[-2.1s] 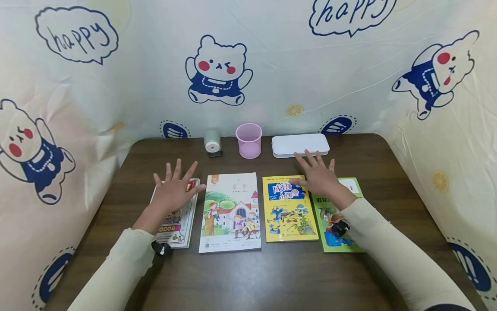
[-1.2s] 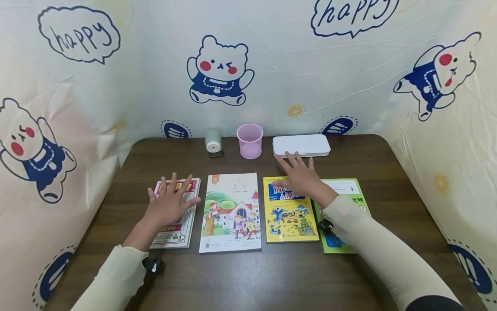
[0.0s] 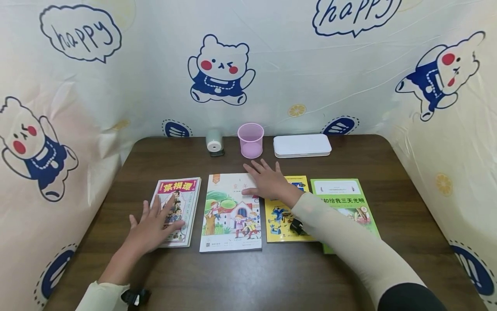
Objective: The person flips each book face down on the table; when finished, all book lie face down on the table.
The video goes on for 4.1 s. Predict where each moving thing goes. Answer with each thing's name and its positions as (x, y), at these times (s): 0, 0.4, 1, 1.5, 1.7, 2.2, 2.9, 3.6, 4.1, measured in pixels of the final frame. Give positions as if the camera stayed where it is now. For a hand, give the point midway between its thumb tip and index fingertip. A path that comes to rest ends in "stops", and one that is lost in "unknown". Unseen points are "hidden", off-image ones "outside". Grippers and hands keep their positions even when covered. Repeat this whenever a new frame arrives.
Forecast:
left hand: (172, 209) (163, 214) (147, 228) (145, 232) (145, 232) (144, 232) (143, 231) (139, 226) (137, 221)

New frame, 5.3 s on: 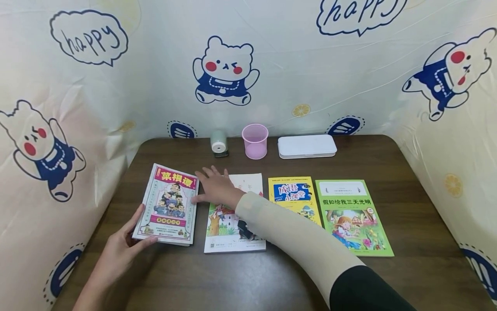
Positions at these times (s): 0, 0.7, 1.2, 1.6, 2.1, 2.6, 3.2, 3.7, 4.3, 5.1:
pale blue book with pink title banner: (169, 204) (172, 205) (180, 203) (178, 205) (168, 206) (178, 208) (178, 210) stops
left hand: (142, 219) (150, 220) (162, 221) (161, 225) (167, 228) (180, 230) (184, 232) stops
right hand: (185, 186) (161, 178) (167, 168) (168, 168) (171, 172) (181, 179) (187, 185) (192, 188) stops

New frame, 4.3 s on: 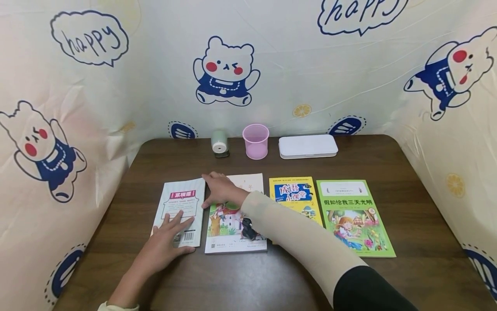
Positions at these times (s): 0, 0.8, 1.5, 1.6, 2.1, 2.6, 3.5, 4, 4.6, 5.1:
right hand: (194, 190) (195, 191) (194, 191) (194, 191) (198, 191) (207, 190) (232, 186) (245, 184) (251, 185) (251, 184)

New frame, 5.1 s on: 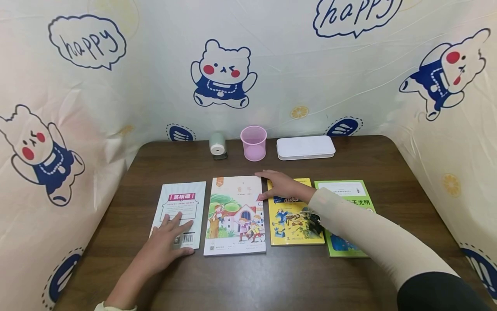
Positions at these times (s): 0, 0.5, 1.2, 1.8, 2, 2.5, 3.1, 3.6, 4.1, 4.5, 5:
left hand: (186, 236) (203, 233) (208, 241) (209, 239) (208, 238) (207, 235) (208, 229) (212, 225) stops

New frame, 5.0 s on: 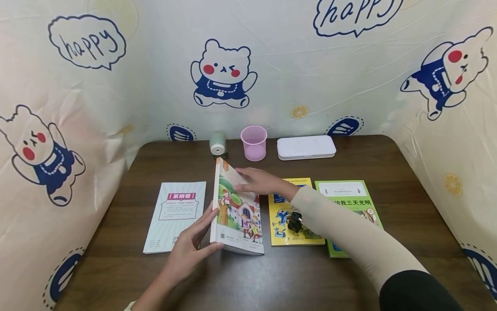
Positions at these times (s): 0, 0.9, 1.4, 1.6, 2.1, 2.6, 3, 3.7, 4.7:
cream book with house and children illustration: (238, 207) (227, 206) (217, 207) (218, 207) (222, 207) (233, 206) (237, 208) (238, 210) (241, 212)
left hand: (214, 226) (209, 228) (202, 231) (204, 231) (217, 232) (231, 232) (242, 233) (249, 233) (244, 242)
right hand: (229, 177) (212, 161) (204, 159) (206, 160) (216, 160) (229, 161) (239, 166) (246, 176) (253, 181)

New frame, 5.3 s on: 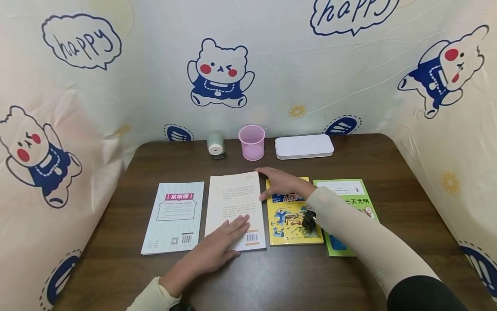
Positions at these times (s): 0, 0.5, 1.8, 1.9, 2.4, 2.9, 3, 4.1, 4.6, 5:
right hand: (250, 183) (248, 183) (256, 183) (258, 183) (271, 183) (285, 183) (285, 183) unknown

